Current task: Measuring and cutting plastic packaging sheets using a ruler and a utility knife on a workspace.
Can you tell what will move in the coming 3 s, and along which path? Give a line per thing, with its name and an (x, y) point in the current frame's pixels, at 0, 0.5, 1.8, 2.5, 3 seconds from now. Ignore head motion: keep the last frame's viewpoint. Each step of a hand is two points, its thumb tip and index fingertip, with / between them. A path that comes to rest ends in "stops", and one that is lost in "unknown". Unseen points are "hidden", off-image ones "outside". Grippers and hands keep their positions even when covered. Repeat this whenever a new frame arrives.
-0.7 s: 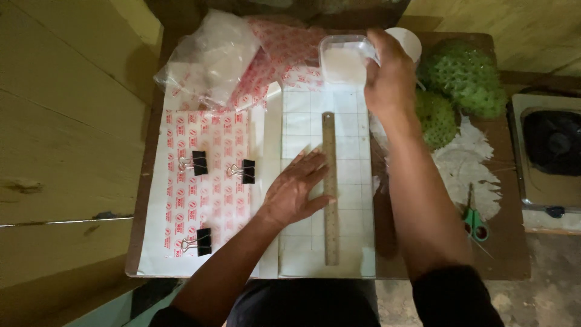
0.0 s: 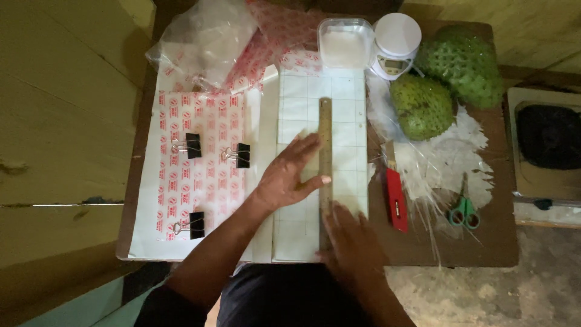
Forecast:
metal ruler: (325, 174) (321, 182) (371, 160) (374, 150) (381, 150)
black binder clip holding clear plastic strips: (242, 155) hidden (244, 161) (268, 147) (270, 135)
left hand: (327, 181)/(322, 141) (256, 119)/(288, 113) (240, 171)/(241, 144) (265, 159)/(265, 131) (271, 147)/(269, 115)
right hand: (318, 256)/(328, 211) (324, 268)/(324, 251) (414, 225)/(413, 207) (419, 213)/(415, 198) (422, 214)/(419, 199)

